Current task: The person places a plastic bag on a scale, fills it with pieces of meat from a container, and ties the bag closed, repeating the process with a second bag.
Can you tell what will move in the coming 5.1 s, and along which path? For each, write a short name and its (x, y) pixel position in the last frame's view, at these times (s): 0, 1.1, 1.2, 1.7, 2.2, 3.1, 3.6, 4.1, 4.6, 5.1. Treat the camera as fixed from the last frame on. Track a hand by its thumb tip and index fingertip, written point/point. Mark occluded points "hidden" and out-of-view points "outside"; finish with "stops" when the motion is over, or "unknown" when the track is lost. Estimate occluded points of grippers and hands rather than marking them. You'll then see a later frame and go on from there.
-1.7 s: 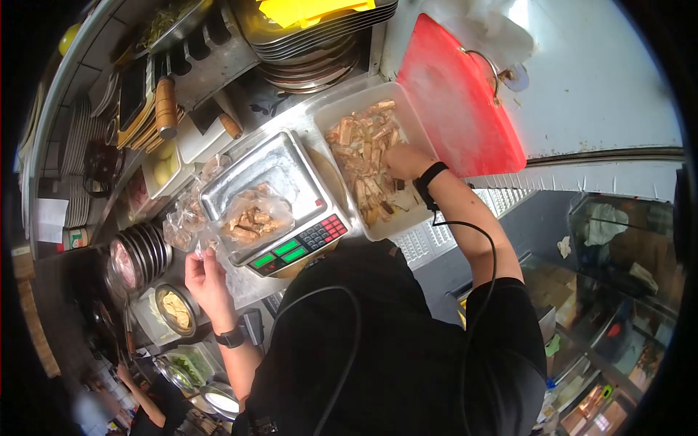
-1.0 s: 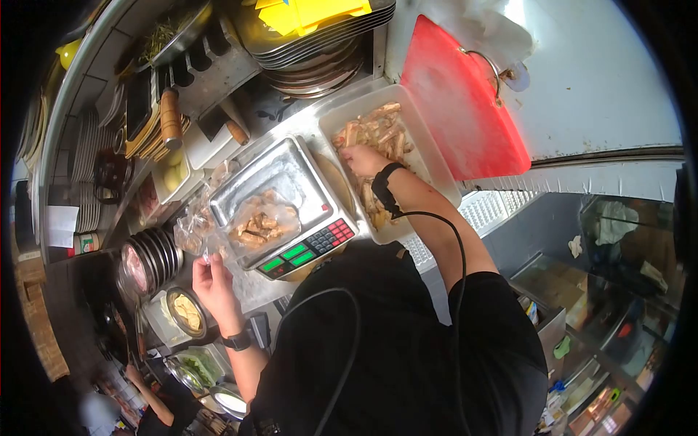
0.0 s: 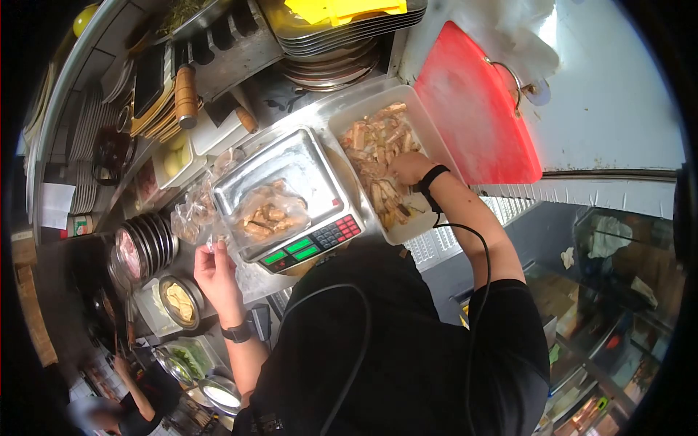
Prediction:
clear plastic bag of meat: (268, 214) (279, 211) (280, 207) (280, 206) (284, 202) (278, 205) (292, 191) (279, 203) (290, 196) (272, 201)
small piece of meat: hidden (382, 144) (355, 159) (263, 226) hidden hidden hidden hidden hidden hidden
left hand: (218, 242)/(218, 253) (221, 246)/(223, 252) (229, 246)/(225, 250) (231, 253)/(228, 257) (235, 253)/(231, 257) (268, 247)/(285, 244) (248, 245)/(255, 241) (257, 255)/(274, 246) (240, 249)/(252, 235) (205, 249)/(207, 249)
right hand: (399, 178)/(393, 177) (389, 143)/(386, 127) (370, 162)/(368, 145) (269, 232)/(257, 213) (300, 213)/(299, 181) (271, 237)/(254, 202) (297, 216)/(282, 188) (269, 238)/(253, 201) (286, 241)/(270, 212) (296, 232)/(273, 188)

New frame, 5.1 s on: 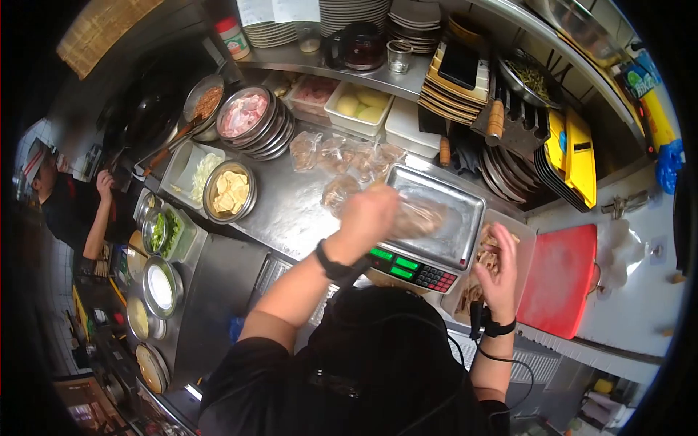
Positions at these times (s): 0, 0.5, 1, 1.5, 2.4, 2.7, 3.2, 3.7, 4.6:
clear plastic bag of meat: (414, 218) (296, 177) (313, 173) (304, 189) stops
clear plastic bag: hidden hidden (622, 244) (610, 251) (402, 182) (415, 191) (442, 194) (446, 226) (438, 250)
left hand: (392, 202)/(392, 204) (292, 174)/(289, 175) (330, 185)/(332, 181) (311, 189)/(311, 179) (388, 179)/(392, 179) (400, 189)/(402, 187) (411, 203)/(397, 179) (434, 230)/(432, 226) (445, 225)/(447, 218)
right hand: (478, 262)/(495, 228) (556, 268)/(571, 257) (604, 256)/(606, 253) (563, 261)/(566, 255) (439, 236)/(430, 209) (446, 216)/(443, 206) (474, 210)/(466, 204) (450, 230)/(460, 210) (451, 261)/(453, 258)

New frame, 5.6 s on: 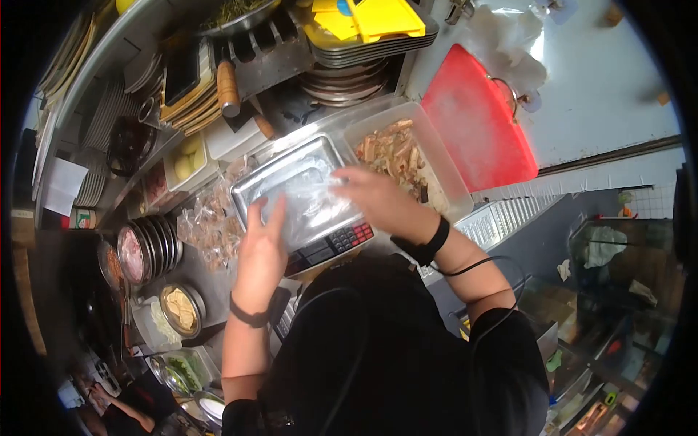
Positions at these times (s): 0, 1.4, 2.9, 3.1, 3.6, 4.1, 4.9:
clear plastic bag: (308, 205) (269, 213) (268, 214) (265, 213) (273, 212) (270, 215) (294, 220)
handful of meat pieces: hidden hidden hidden (400, 197) (403, 200) (405, 196) (337, 186)
left hand: (275, 237)/(285, 204) (250, 241)/(235, 214) (252, 241)/(234, 215) (250, 244)/(234, 218) (258, 240)/(241, 212) (256, 245)/(240, 218) (288, 243)/(272, 207)
right hand: (357, 199)/(334, 193) (383, 208)/(394, 201) (402, 219)/(406, 201) (408, 221)/(410, 202) (414, 221)/(414, 211) (419, 217)/(420, 212) (344, 200)/(333, 170)

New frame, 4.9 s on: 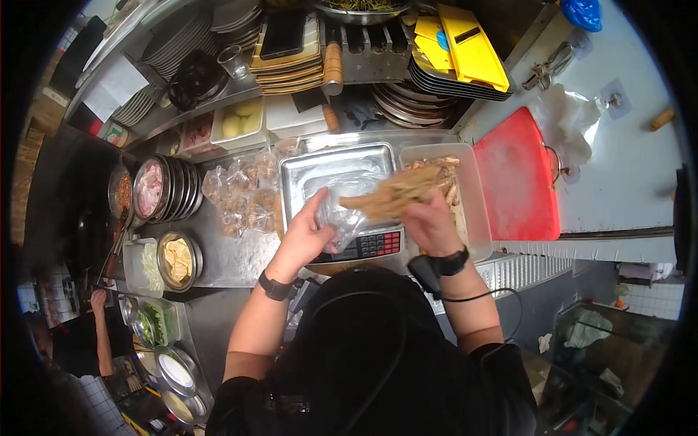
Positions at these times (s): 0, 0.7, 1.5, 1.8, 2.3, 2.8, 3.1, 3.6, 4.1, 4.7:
clear plastic bag: (344, 210) (328, 207) (323, 202) (329, 200) (330, 200) (329, 200) (332, 198) (328, 198) stops
handful of meat pieces: (393, 194) (331, 206) (324, 202) stops
handful of meat pieces: hidden hidden hidden hidden hidden hidden hidden hidden (448, 187) (460, 207)
left hand: (331, 229)/(325, 192) (299, 220)/(298, 184) (296, 226)/(281, 200) (296, 220)/(281, 199) (301, 218)/(288, 198) (295, 220)/(283, 200) (297, 215)/(283, 195) (292, 219)/(280, 200) (296, 215)/(283, 195) (297, 221)/(276, 199)
right hand: (406, 206)/(403, 178) (346, 227)/(338, 192) (445, 199)/(444, 184) (415, 211)/(423, 192) (420, 203)/(419, 194) (424, 201)/(429, 188) (443, 185)/(459, 182) (439, 188)/(457, 174) (444, 194)/(456, 177) (463, 191)/(463, 183)

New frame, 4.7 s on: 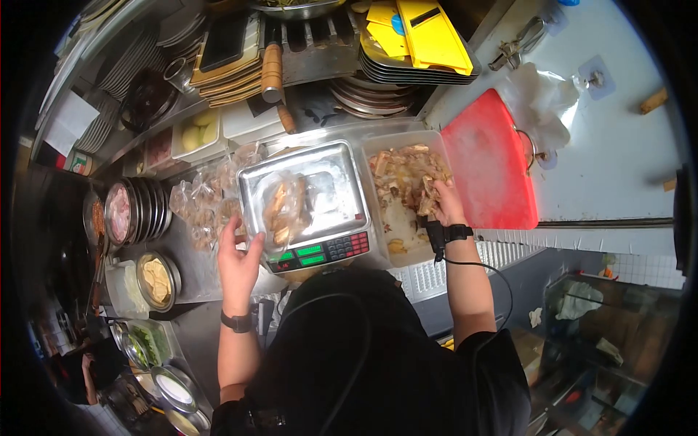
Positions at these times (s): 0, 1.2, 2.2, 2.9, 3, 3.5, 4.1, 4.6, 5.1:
handful of meat pieces: (430, 197) hidden (289, 214) stops
left hand: (257, 236)/(234, 215) (234, 239)/(236, 240) (252, 238)/(247, 237) (251, 240)/(247, 239) (252, 238)/(249, 238) (249, 235)/(247, 236) stops
right hand: (431, 182)/(431, 173) (282, 240)/(269, 229) (416, 164)/(423, 148) (394, 173)/(391, 170) (395, 171)/(394, 167) (411, 190)/(412, 190) (404, 198)/(411, 182) (399, 196)/(402, 187) (401, 199)/(406, 189)

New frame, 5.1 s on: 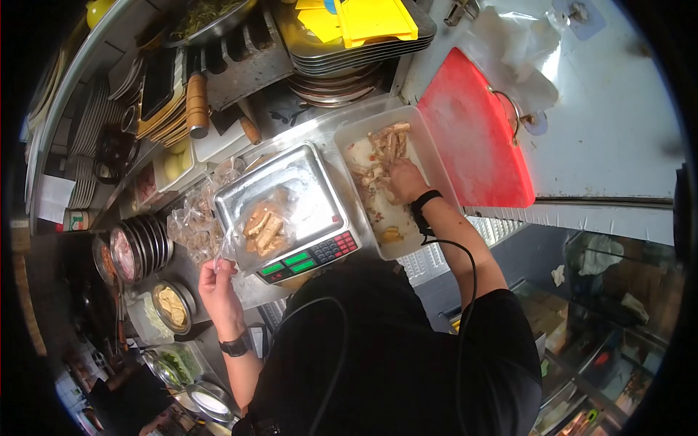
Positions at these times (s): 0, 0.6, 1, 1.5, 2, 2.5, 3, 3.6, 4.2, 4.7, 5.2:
clear plastic bag: (263, 227) (265, 228) (263, 228) (263, 227) (260, 228) (257, 228) (250, 238) (244, 249) (252, 242) stops
few meat pieces: hidden hidden hidden (401, 142) (410, 149) (405, 144) (276, 223) (256, 231) (261, 229) stops
right hand: (386, 185)/(390, 173) (391, 185)/(398, 175) (396, 185)/(398, 174) (398, 143)/(401, 138) (404, 152)/(410, 144) (399, 144)/(409, 137) (269, 241)/(246, 229) (262, 246)/(240, 230) (273, 217)/(266, 199) (293, 204)/(294, 185) (276, 230)/(275, 216)

